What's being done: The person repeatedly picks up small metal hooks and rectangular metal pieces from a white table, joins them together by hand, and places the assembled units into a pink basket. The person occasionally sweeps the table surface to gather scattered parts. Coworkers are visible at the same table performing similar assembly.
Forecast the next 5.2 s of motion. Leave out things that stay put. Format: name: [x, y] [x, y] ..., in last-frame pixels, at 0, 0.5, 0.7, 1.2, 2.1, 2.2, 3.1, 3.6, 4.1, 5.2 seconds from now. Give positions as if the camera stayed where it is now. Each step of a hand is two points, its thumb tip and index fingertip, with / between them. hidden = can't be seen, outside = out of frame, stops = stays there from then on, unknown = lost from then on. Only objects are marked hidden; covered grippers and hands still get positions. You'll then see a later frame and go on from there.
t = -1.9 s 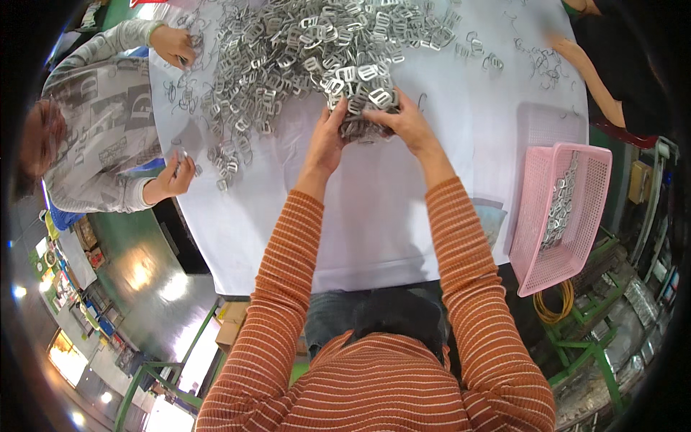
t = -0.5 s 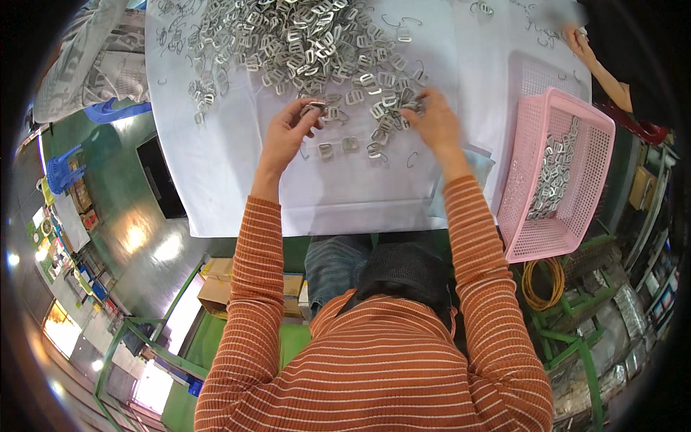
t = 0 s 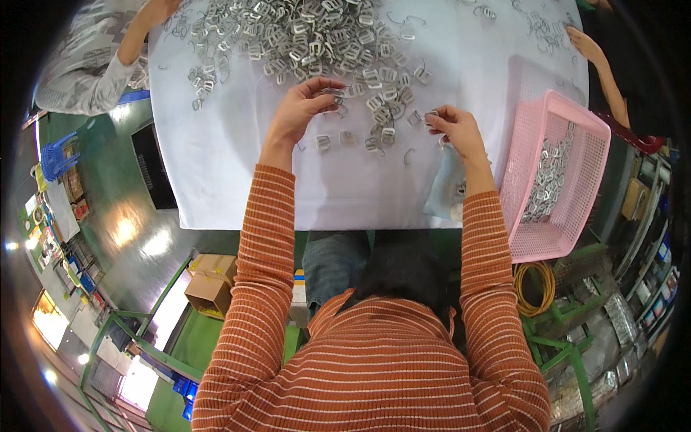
tangled bunch of metal buckles and hooks: [378, 110] [372, 140] [378, 146] [378, 146] [378, 146] [378, 146] [378, 146] hidden hidden hidden
handful of silver metal buckles: hidden hidden hidden hidden hidden hidden [368, 87] [348, 89] [360, 112] [337, 120]
left hand: [334, 90]/[340, 86] [326, 121]/[327, 108] [315, 124]/[315, 110] [339, 98]/[341, 92] [346, 87]/[333, 84] [349, 96]/[337, 94] [282, 101]/[287, 98] [292, 87]/[304, 86] [281, 95]/[276, 100] [241, 119]/[249, 125]
right hand: [427, 115]/[428, 116] [381, 126]/[384, 104] [414, 122]/[418, 110] [412, 105]/[419, 105] [360, 81]/[376, 77] [365, 89]/[381, 85] [362, 83]/[364, 86] [339, 93]/[352, 91] [349, 95]/[347, 102] [330, 102]/[328, 105]

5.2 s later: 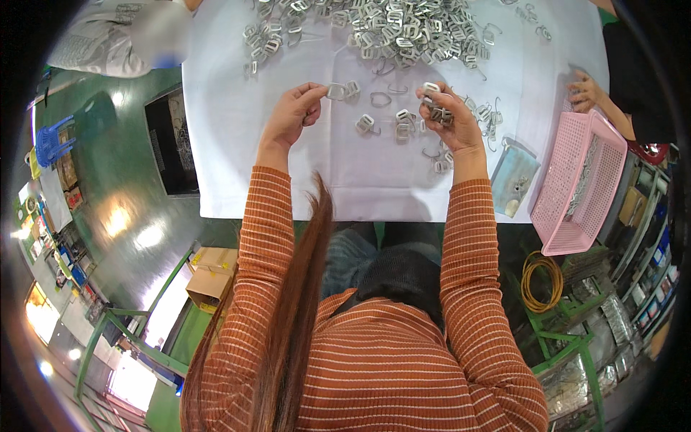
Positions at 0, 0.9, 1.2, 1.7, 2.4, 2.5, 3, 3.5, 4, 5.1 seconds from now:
handful of silver metal buckles: [435, 106] [433, 134] [412, 134] [441, 116] hidden hidden hidden hidden hidden hidden
handful of silver metal buckles: [333, 92] [329, 130] [338, 112] [402, 119] [592, 191] hidden hidden hidden hidden hidden
handful of silver metal buckles: hidden hidden hidden hidden hidden hidden hidden hidden [444, 109] [414, 112]
handful of silver metal buckles: hidden hidden hidden hidden hidden hidden hidden [474, 90] [511, 130] [500, 90]
left hand: [318, 87]/[323, 96] [336, 110]/[342, 118] [344, 117]/[336, 112] [413, 125]/[406, 122] [592, 203]/[590, 181] [601, 205]/[603, 179] [458, 107]/[450, 94] [452, 99]/[448, 99] [448, 115]/[436, 114] [416, 118]/[409, 103]
right hand: [432, 86]/[424, 90] [417, 121]/[416, 118] [406, 139]/[417, 133] [434, 124]/[444, 115] [600, 199]/[596, 193] [605, 201]/[608, 199] [475, 106]/[477, 102] [472, 93]/[476, 89] [513, 120]/[510, 120] [492, 88]/[497, 84]

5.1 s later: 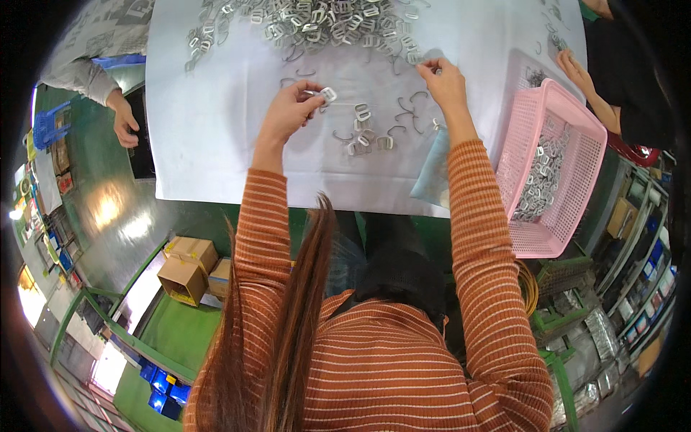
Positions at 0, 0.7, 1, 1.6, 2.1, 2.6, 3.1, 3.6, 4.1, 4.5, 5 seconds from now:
handful of silver metal buckles: [324, 96] [330, 95] [346, 55] [322, 75] [346, 78] [334, 91] [296, 103] [311, 99] [325, 119] [347, 141] [360, 132]
handful of silver metal buckles: [432, 69] hidden hidden [432, 83] [446, 89] [413, 88] [361, 93] [405, 88] [420, 114] [432, 138] [420, 140]
left hand: [324, 101]/[322, 88] [340, 69]/[345, 79] [359, 58]/[344, 56] [318, 52]/[330, 56] [356, 77]/[348, 77] [338, 73]/[345, 81] [301, 97]/[293, 103] [305, 104]/[308, 106] [341, 116]/[339, 120] [344, 122]/[356, 124] [367, 129]/[352, 129]
right hand: [419, 66]/[429, 64] [385, 61]/[395, 56] [394, 68]/[405, 66] [422, 77]/[425, 81] [444, 68]/[427, 75] [400, 88]/[413, 93] [360, 92]/[376, 94] [400, 81]/[402, 87] [363, 107]/[367, 101] [421, 115]/[416, 126] [409, 128]/[411, 128]

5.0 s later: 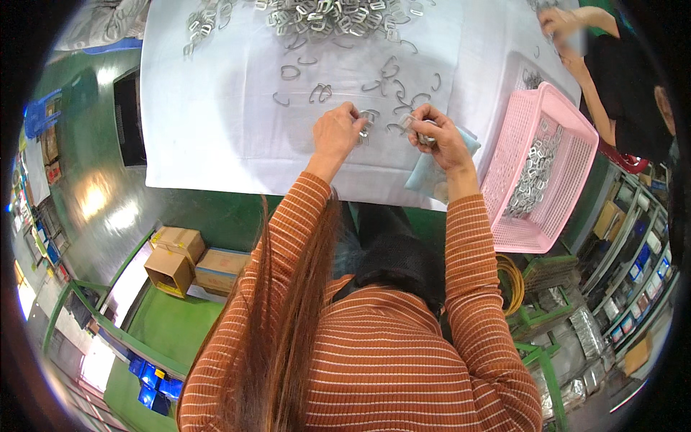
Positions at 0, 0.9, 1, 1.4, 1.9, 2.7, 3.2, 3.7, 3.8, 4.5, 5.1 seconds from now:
handful of silver metal buckles: [360, 121] [346, 139] [340, 134] [353, 102] [504, 140] [554, 180] hidden hidden hidden hidden hidden
handful of silver metal buckles: [421, 132] [417, 123] [424, 125] [467, 141] [541, 191] hidden hidden hidden hidden hidden hidden
bunch of thin wire hooks: [373, 90] [373, 90] [373, 90] [373, 90] [373, 90] [373, 90] [373, 90] [341, 82] [324, 82] [225, 111] [185, 114]
left hand: [367, 119]/[351, 118] [353, 141]/[345, 139] [352, 136]/[344, 134] [371, 106]/[365, 108] [513, 150]/[505, 147] [554, 185]/[562, 171] [401, 153]/[412, 128] [396, 80]/[392, 53] [372, 76]/[365, 49] [360, 112]/[364, 85] [224, 106]/[220, 84]
right hand: [411, 120]/[412, 120] [406, 117]/[409, 118] [417, 119]/[421, 121] [463, 130]/[462, 132] [531, 188]/[545, 181] [560, 222]/[552, 213] [412, 88]/[413, 78] [409, 141]/[405, 134] [400, 148]/[396, 141] [350, 140]/[346, 135] [242, 129]/[240, 126]

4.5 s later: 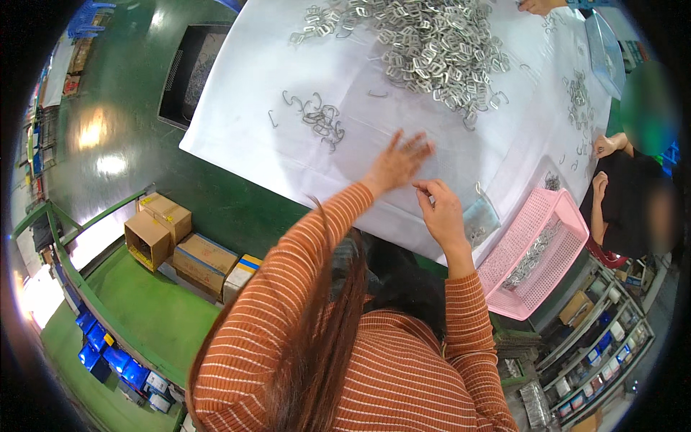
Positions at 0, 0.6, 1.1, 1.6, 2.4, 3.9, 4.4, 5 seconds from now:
bunch of thin wire hooks: [317, 118] [271, 99] [210, 48] hidden hidden hidden hidden hidden
small cluster of metal buckles and hooks: hidden hidden hidden [380, 82] [386, 125] [382, 144] stops
left hand: [420, 167]/[432, 147] [301, 109]/[307, 87] [208, 60]/[206, 47] [377, 90]/[389, 77] [396, 121]/[395, 124] [406, 90]/[405, 88] [405, 109]/[404, 115] [412, 133]/[408, 124]
right hand: [421, 193]/[418, 187] [332, 144]/[330, 140] [365, 144]/[362, 138] [403, 147]/[402, 139] [433, 116]/[445, 107] [467, 167]/[465, 161] [457, 138]/[463, 136] [449, 131]/[445, 129]

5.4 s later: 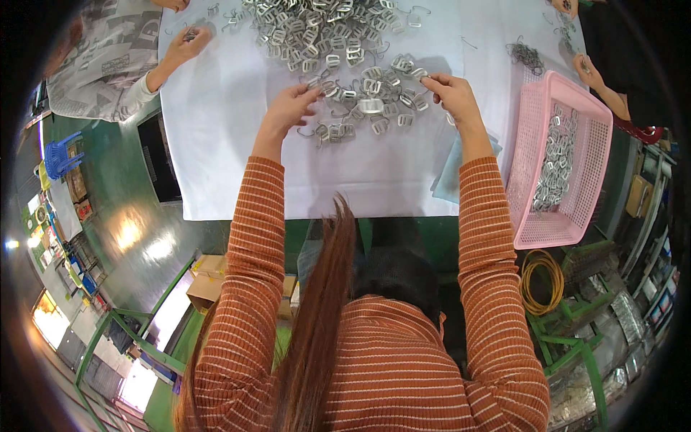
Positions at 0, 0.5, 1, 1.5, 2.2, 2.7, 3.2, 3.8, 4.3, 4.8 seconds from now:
tangled clump of metal buckles: [376, 91] [361, 94] [390, 103] stops
handful of silver metal buckles: hidden hidden [437, 77] [406, 62] [439, 59] [447, 93] [424, 102] [396, 81] [429, 117] [434, 127]
handful of silver metal buckles: hidden [309, 98] [323, 77] [335, 63] [347, 73] [357, 76] [365, 74] [336, 81] [365, 94] [334, 75]
left hand: [322, 93]/[324, 99] [303, 92]/[316, 90] [366, 88]/[352, 84] [355, 76]/[343, 68] [345, 59]/[347, 72] [371, 79]/[359, 71] [386, 79]/[374, 77] [336, 66]/[343, 74] [372, 95]/[365, 86] [346, 82]/[336, 74]
right hand: [424, 81]/[423, 82] [370, 93]/[382, 80] [433, 64]/[436, 73] [401, 71]/[414, 73] [434, 58]/[434, 65] [440, 95]/[446, 96] [415, 107]/[421, 97] [394, 80]/[403, 77] [415, 116]/[416, 116] [426, 112]/[421, 126]

